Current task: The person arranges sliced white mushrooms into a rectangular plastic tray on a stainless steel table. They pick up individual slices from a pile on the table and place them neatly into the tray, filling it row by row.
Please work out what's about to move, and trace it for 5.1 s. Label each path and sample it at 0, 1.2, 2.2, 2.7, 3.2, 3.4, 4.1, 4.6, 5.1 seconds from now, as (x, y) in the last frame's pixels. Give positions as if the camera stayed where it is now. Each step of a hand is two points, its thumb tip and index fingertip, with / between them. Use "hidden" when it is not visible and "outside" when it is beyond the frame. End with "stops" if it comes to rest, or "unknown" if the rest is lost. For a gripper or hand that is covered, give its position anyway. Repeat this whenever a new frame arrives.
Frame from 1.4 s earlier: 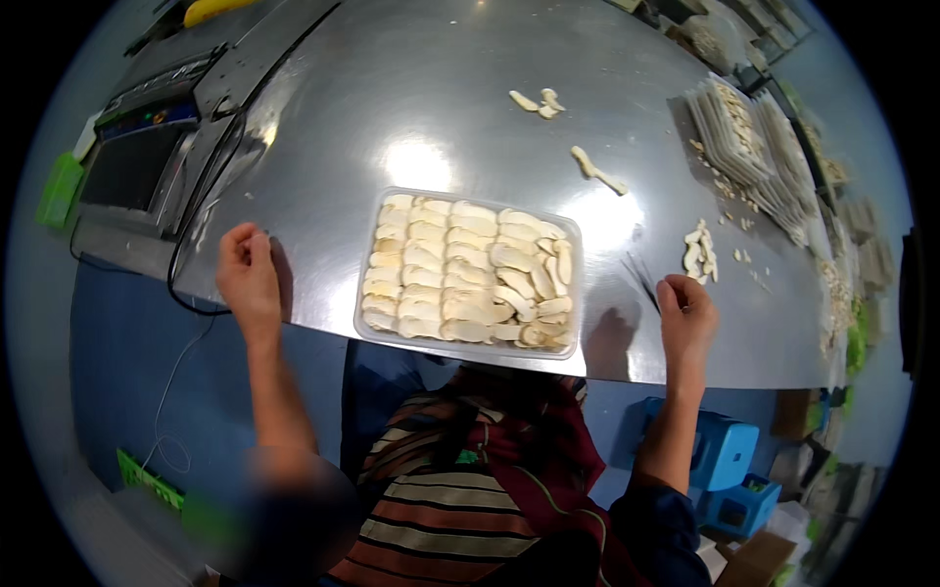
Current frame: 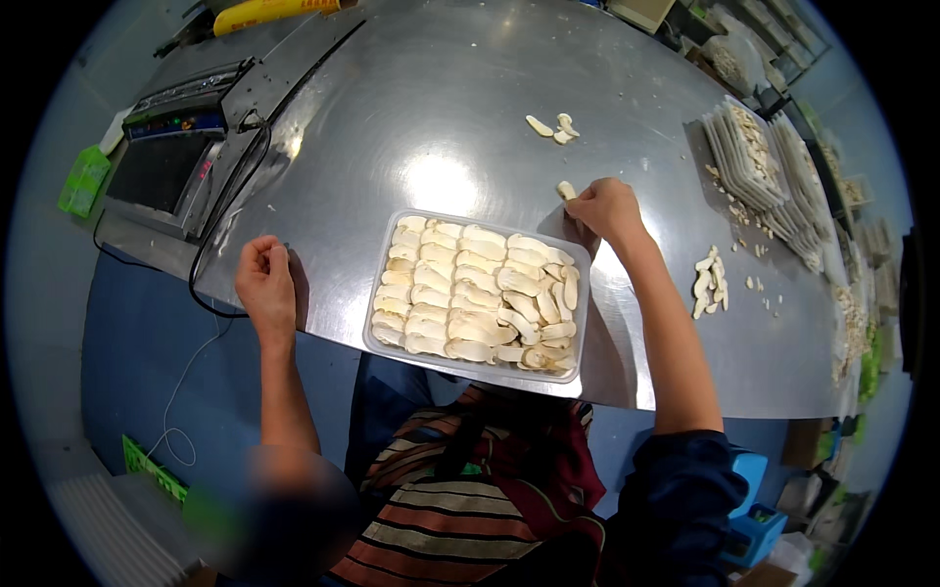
long white mushroom slice: (567, 192) (520, 300) (518, 299) (518, 299) (518, 299) (518, 299) hidden hidden hidden
narrow white mushroom slice: (613, 213) (613, 213) (612, 215) (608, 223) (604, 231) (600, 230) (515, 313) stops
right hand: (572, 204)/(585, 211) (540, 312)/(543, 300) (615, 219)/(621, 219) (617, 216)/(617, 207) (617, 251)/(623, 239) (613, 247)/(619, 244) (541, 324)/(541, 311) (558, 152)/(560, 147) (586, 143)/(597, 150)

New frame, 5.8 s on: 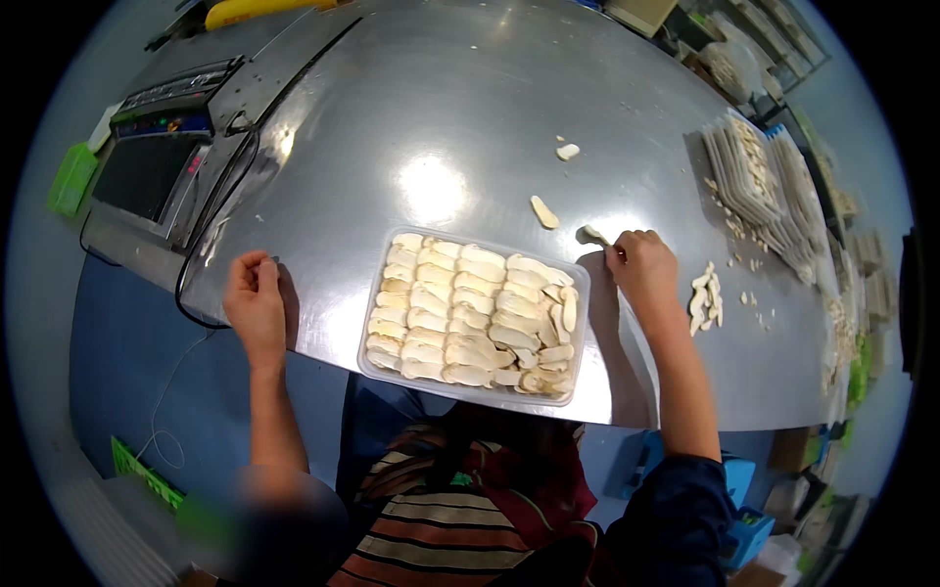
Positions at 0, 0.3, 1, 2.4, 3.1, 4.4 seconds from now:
curved capped mushroom slice: (595, 235) (587, 238) (514, 345) (619, 274) stops
short white mushroom slice: (567, 151) (567, 151) (567, 151) (573, 205) (508, 347) (507, 351)
right hand: (614, 247)/(621, 243) (603, 251)/(609, 245) (538, 354)/(544, 344) (584, 221)/(590, 217) (533, 358)/(534, 343) (608, 218)/(615, 212)

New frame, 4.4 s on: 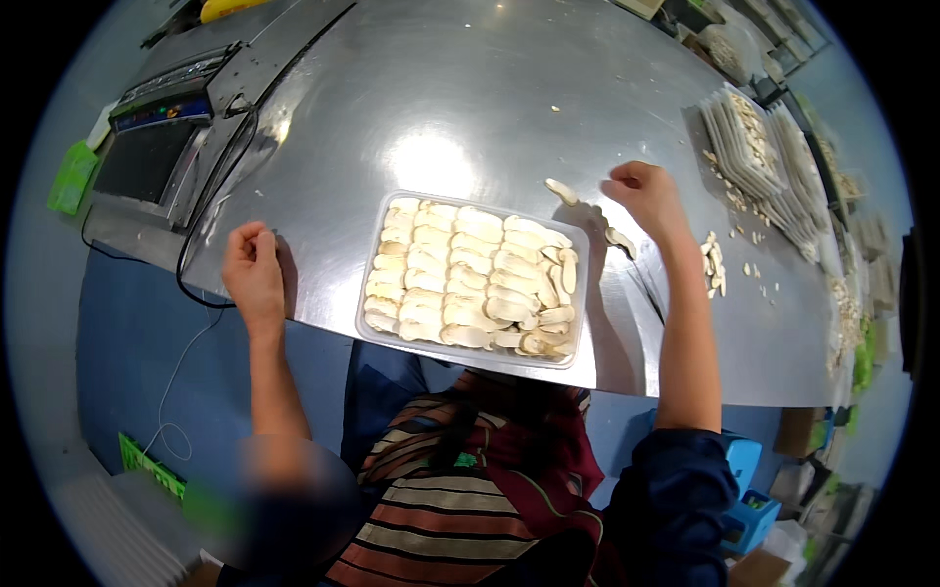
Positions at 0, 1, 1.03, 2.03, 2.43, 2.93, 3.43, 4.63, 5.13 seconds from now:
flat oblong mushroom slice: (561, 191) (561, 191) (561, 191) (561, 191) (561, 191) (561, 191) (561, 191) (585, 210) (509, 388)
curved capped mushroom slice: (620, 241) (519, 317) (517, 318) (498, 340) (502, 340) (502, 338) (498, 339) hidden (661, 221)
left hand: (264, 233)/(267, 228) (267, 229)/(269, 225) (267, 228)/(269, 225) (280, 267)/(270, 262) (478, 351)/(457, 325) (472, 351)/(455, 322) (464, 343)/(447, 319) (335, 283)/(338, 280) (493, 382)/(496, 394)
right hand: (608, 184)/(614, 180) (548, 329)/(555, 318) (546, 329)/(553, 318) (544, 350)/(549, 335) (539, 349)/(545, 335) (525, 349)/(529, 324) (520, 340)/(520, 325) (583, 217)/(590, 221) (517, 402)/(526, 379)

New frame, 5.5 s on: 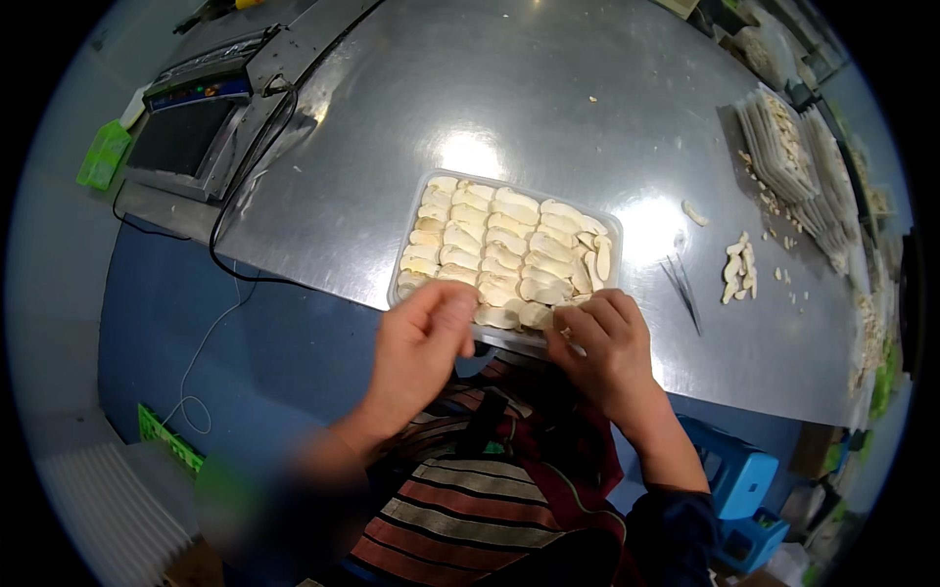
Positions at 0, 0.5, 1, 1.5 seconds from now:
left hand: (469, 301)/(479, 305) (325, 236)/(337, 234) (317, 236)/(324, 232) (299, 199)/(300, 196)
right hand: (558, 333)/(565, 323) (673, 244)/(680, 228) (689, 219)/(698, 223) (683, 199)/(692, 199)

